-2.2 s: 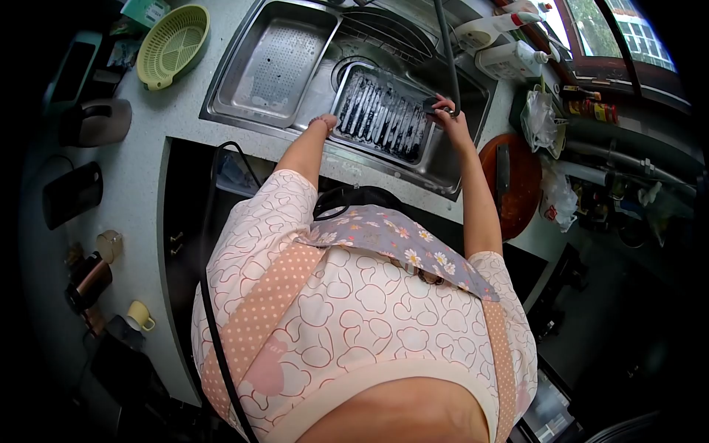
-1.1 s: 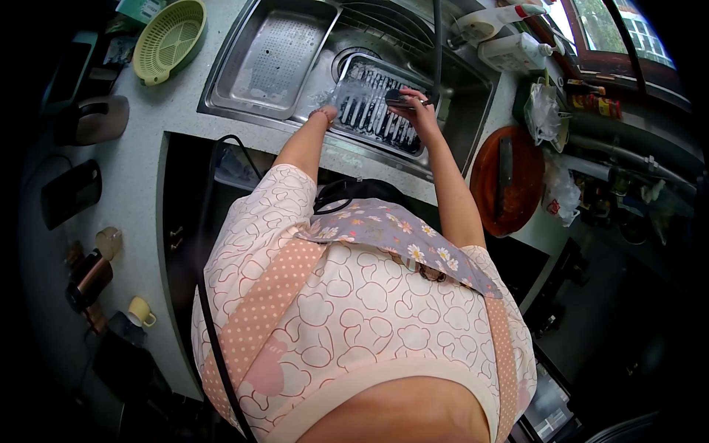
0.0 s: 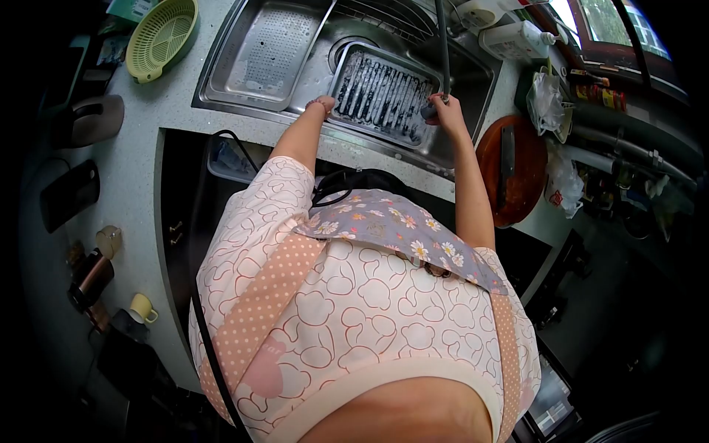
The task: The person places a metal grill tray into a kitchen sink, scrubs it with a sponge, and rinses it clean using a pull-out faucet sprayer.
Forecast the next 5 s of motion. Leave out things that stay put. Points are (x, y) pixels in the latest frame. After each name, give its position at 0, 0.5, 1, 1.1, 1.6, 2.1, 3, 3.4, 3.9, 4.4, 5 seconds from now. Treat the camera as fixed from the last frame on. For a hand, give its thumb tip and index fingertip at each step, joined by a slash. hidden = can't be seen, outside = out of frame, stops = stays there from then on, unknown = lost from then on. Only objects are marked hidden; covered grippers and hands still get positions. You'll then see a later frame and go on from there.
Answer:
ridged metal grill tray: (383, 95) (383, 96) (384, 96) (385, 96) (385, 94) (379, 95) (399, 93) (395, 82) (386, 71) (388, 81) (374, 80)
pull-out faucet sprayer: (433, 107) (432, 109) (431, 109) (431, 110) (379, 95) (411, 74) (406, 93) (453, 99) (440, 98) (437, 107) (396, 107)
left hand: (318, 116)/(318, 111) (321, 115)/(323, 110) (321, 114)/(322, 111) (321, 114)/(323, 111) (323, 114)/(325, 113) (325, 114)/(326, 113) (357, 97)/(358, 106) (360, 80)/(353, 86) (364, 64)/(343, 74) (374, 75)/(355, 81) (333, 95)/(334, 96)
right hand: (432, 97)/(429, 100) (431, 96)/(428, 100) (432, 97)/(428, 101) (432, 98)/(429, 101) (384, 89)/(376, 87) (417, 76)/(413, 71) (411, 91)/(405, 89) (452, 94)/(448, 93) (439, 91)/(436, 91) (434, 93)/(435, 100) (397, 95)/(392, 98)

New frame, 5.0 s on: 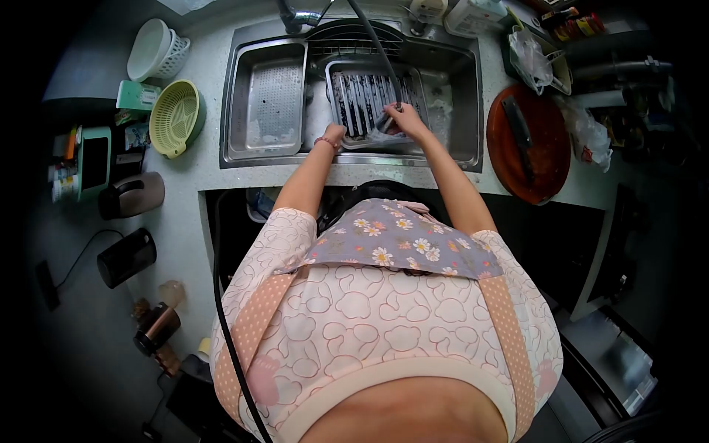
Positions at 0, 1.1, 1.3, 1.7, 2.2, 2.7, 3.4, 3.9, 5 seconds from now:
pull-out faucet sprayer: (389, 119) (378, 95) (398, 89) (413, 95) (392, 97) (396, 107) (371, 120) (371, 121) (360, 123)
left hand: (341, 127)/(343, 127) (338, 145)/(337, 145) (337, 146)/(336, 145) (337, 146)/(337, 145) (339, 144)/(339, 143) (336, 144)/(336, 144) (337, 140)/(336, 145) (337, 138)/(335, 145) (337, 146)/(337, 144)
right hand: (385, 107)/(383, 112) (384, 92)/(375, 86) (396, 87)/(394, 81) (403, 88)/(407, 83) (388, 95)/(391, 90) (389, 103)/(392, 101) (370, 112)/(363, 114) (370, 113)/(363, 115) (361, 113)/(354, 115)

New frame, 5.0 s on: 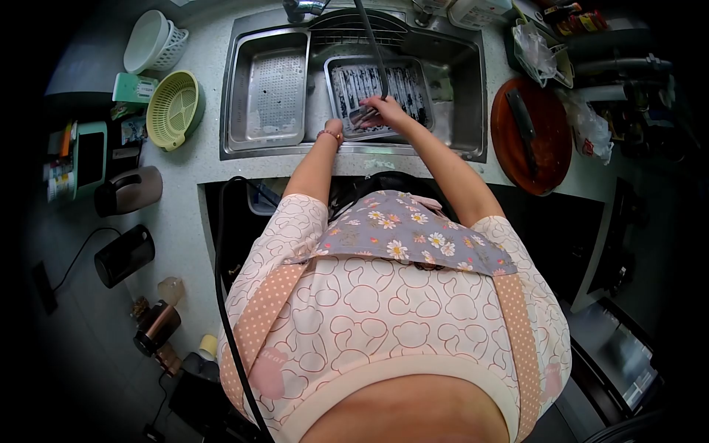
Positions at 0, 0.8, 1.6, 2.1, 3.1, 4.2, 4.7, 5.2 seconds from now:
pull-out faucet sprayer: (366, 112) (389, 89) (399, 88) (402, 85) (425, 99) (411, 102) (387, 87) (396, 80)
left hand: (339, 136)/(339, 135) (338, 136)/(338, 135) (337, 124)/(339, 129) (336, 125)/(338, 131) (336, 122)/(340, 125) (340, 125)/(342, 128) (338, 125)/(340, 130) (340, 133)/(340, 132)
right hand: (367, 102)/(359, 104) (393, 88)/(386, 84) (401, 85)/(396, 81) (404, 82)/(399, 78) (418, 84)/(424, 90) (406, 88)/(410, 94) (391, 83)/(385, 79) (402, 72)/(395, 67)

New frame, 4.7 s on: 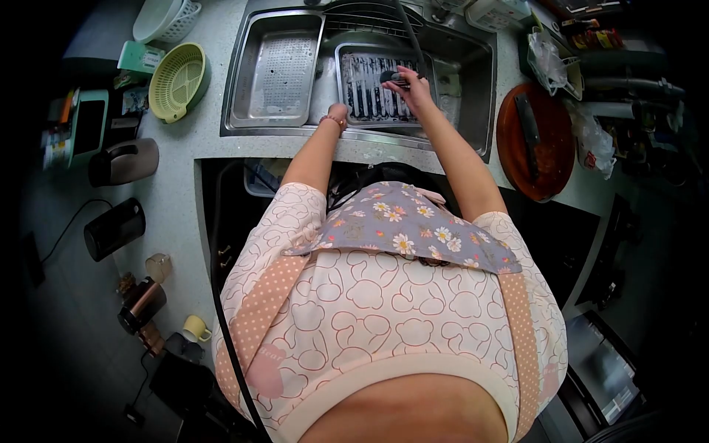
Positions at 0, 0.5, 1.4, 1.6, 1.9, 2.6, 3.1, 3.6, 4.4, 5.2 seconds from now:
pull-out faucet sprayer: (398, 78) (408, 71) (389, 100) (393, 103) (442, 80) (415, 102) (390, 71) (430, 78) (428, 75) (379, 91)
right hand: (403, 74)/(397, 69) (415, 64)/(408, 58) (390, 87)/(384, 92) (393, 90)/(388, 94) (435, 72)/(436, 74) (414, 92)/(408, 96) (396, 74)/(389, 63) (426, 75)/(431, 68) (422, 76)/(422, 66) (386, 91)/(377, 86)

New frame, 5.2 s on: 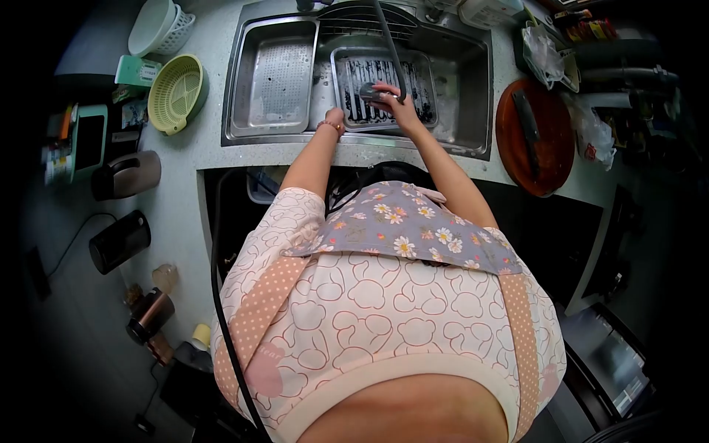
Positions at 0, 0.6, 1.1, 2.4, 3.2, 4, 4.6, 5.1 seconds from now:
pull-out faucet sprayer: (377, 94) (389, 82) (422, 87) (409, 81) (437, 87) (445, 68) (394, 78) (394, 82)
right hand: (383, 95)/(375, 89) (395, 84)/(387, 80) (418, 79)/(418, 72) (407, 88)/(401, 85) (434, 83)/(428, 85) (442, 69)/(434, 66) (402, 82)/(392, 74) (398, 85)/(390, 79)

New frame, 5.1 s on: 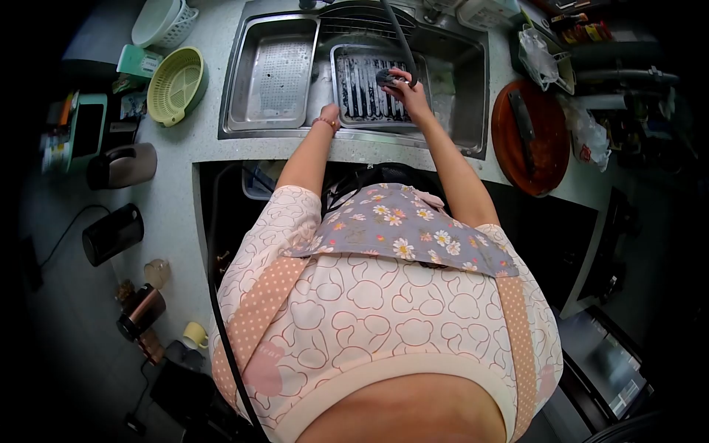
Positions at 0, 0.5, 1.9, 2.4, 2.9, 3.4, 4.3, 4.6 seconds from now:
pull-out faucet sprayer: (392, 79) (402, 101) (426, 68) (384, 72) (378, 76) (405, 72) (375, 93) (413, 82)
right hand: (396, 81)/(388, 75) (406, 84)/(398, 86) (427, 65)/(421, 62) (393, 74)/(385, 70) (393, 74)/(382, 71) (407, 73)/(401, 69) (389, 84)/(377, 86) (409, 77)/(407, 73)

